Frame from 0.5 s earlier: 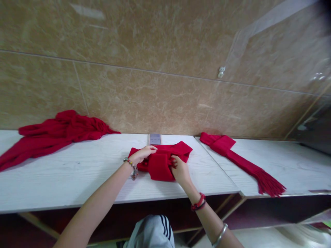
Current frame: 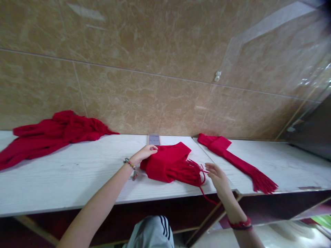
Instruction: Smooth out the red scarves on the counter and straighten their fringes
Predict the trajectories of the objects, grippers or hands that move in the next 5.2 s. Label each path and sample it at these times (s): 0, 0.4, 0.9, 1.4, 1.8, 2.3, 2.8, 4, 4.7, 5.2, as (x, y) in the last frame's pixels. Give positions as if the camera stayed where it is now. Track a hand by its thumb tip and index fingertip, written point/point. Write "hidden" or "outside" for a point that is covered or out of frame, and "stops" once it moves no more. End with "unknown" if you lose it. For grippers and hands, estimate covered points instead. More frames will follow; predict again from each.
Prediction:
red fringed scarf: (169, 165) (167, 164) (163, 166) (163, 166) (159, 162) (160, 161) (162, 163) (159, 160) (165, 165) (161, 163)
left hand: (158, 151)/(159, 151) (149, 152)/(149, 150) (146, 149)/(145, 147) (146, 151)/(144, 145) (142, 143)/(137, 141) (146, 141)/(145, 136) (156, 153)/(157, 149) (157, 150)/(157, 142) (144, 144)/(139, 142) (138, 143)/(136, 138)
right hand: (207, 172)/(205, 165) (183, 170)/(181, 162) (185, 165)/(181, 159) (172, 144)/(173, 143) (174, 144)/(172, 144) (175, 141)/(174, 142) (175, 168)/(169, 161) (171, 150)/(170, 149) (179, 149)/(179, 145) (173, 144)/(171, 144)

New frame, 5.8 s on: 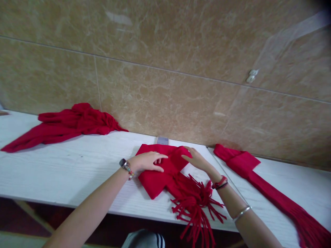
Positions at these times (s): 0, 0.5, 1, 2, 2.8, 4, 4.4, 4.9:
red fringed scarf: (168, 172) (172, 170) (171, 168) (170, 171) (173, 166) (166, 164) (164, 165) (164, 163)
left hand: (162, 167)/(167, 156) (168, 170)/(171, 157) (166, 160)/(168, 151) (167, 163)/(170, 154) (159, 156)/(158, 145) (146, 154)/(149, 146) (138, 169)/(146, 165) (146, 173)/(150, 165)
right hand: (183, 156)/(183, 148) (183, 160)/(181, 152) (185, 156)/(183, 150) (187, 153)/(188, 147) (186, 155)/(183, 153) (182, 189)/(175, 187) (185, 193)/(180, 192) (173, 184)/(165, 182)

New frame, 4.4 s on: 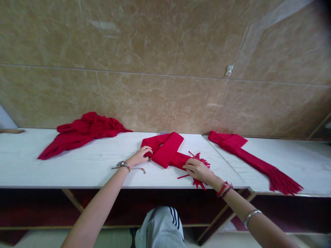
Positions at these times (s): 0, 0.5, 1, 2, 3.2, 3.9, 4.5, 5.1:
red fringed scarf: (168, 152) (167, 150) (168, 151) (169, 153) (182, 159) (179, 158) (181, 152) (182, 154)
left hand: (148, 159)/(153, 155) (155, 160)/(156, 154) (154, 158)/(153, 158) (155, 158)/(156, 150) (156, 147)/(156, 142) (157, 152)/(160, 144) unknown
right hand: (187, 169)/(183, 169) (176, 164)/(171, 164) (181, 173)/(171, 173) unknown

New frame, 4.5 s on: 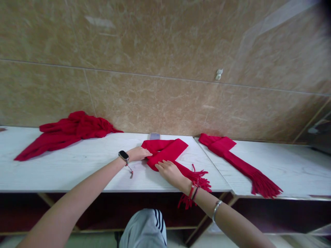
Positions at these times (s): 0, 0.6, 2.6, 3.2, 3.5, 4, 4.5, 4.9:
red fringed scarf: (168, 156) (169, 157) (143, 161) (133, 162) (133, 163) (133, 163) (136, 161) (138, 161)
right hand: (160, 172)/(156, 168) (181, 172)/(175, 170) (171, 153)/(168, 148) (131, 169)/(130, 162) (126, 171)/(125, 162) (127, 171)/(125, 162) (127, 170)/(125, 161) (129, 170)/(127, 161)

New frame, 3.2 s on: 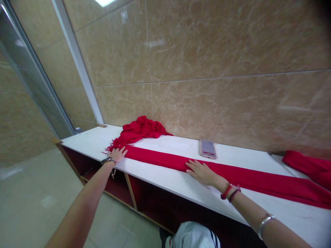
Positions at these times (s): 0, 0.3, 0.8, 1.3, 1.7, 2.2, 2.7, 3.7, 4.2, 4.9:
red fringed scarf: (186, 164) (187, 166) (186, 165) (190, 164) (193, 165) (191, 163) (186, 162) (186, 161) (186, 160) (189, 160)
left hand: (127, 150)/(126, 147) (123, 148)/(121, 143) (122, 148)/(120, 145) (146, 157)/(149, 151) (162, 162)/(166, 156) (180, 158)/(182, 154) (203, 167)/(207, 162) (205, 169)/(209, 164) (209, 172)/(212, 164) (236, 173)/(247, 176)
right hand: (187, 172)/(185, 164) (183, 172)/(180, 162) (183, 172)/(180, 163) (183, 171)/(180, 162) (186, 172)/(182, 162) (226, 176)/(221, 166) (261, 182)/(249, 176) unknown

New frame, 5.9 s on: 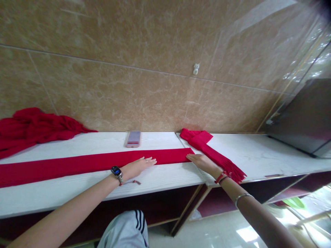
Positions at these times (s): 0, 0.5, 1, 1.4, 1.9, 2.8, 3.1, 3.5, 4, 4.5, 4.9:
left hand: (139, 168)/(158, 164) (160, 159)/(165, 155) (163, 161)/(166, 154) (163, 161)/(164, 153) (162, 160)/(161, 153) (121, 170)/(127, 165) (120, 168)/(127, 165) (121, 169)/(129, 163) (121, 171)/(130, 166) (110, 176)/(117, 164) (69, 182)/(77, 169)
right hand: (194, 161)/(186, 158) (186, 155)/(181, 152) (188, 159)/(184, 156) (171, 156)/(169, 150) (171, 154)/(169, 147) (158, 162)/(155, 155) (147, 167)/(143, 162) (149, 165)/(146, 163) (150, 168)/(145, 166) (135, 170)/(130, 163) (119, 169)/(117, 162)

